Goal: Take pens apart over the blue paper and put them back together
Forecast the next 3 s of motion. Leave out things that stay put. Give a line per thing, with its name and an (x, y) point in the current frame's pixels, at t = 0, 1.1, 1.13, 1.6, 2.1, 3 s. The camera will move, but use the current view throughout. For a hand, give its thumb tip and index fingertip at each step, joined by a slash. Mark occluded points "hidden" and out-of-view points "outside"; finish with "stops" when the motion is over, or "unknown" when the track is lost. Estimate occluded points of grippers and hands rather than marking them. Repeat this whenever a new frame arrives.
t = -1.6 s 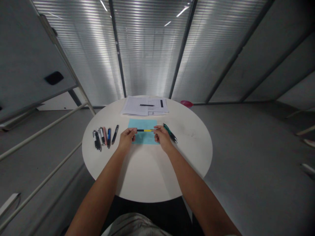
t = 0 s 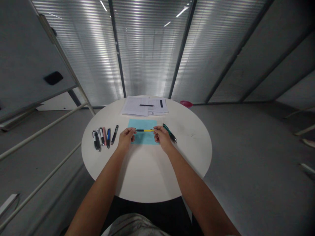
yellow and black pen: (146, 130) (153, 128) (153, 128) (159, 125) (158, 126) (158, 129)
right hand: (155, 130)/(155, 128) (162, 124)/(161, 126) (162, 124)/(161, 126) (168, 122)/(167, 124) unknown

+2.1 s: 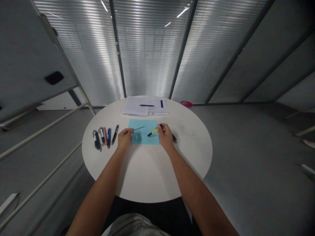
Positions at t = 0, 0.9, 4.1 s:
yellow and black pen: (159, 126) (158, 129) (152, 131)

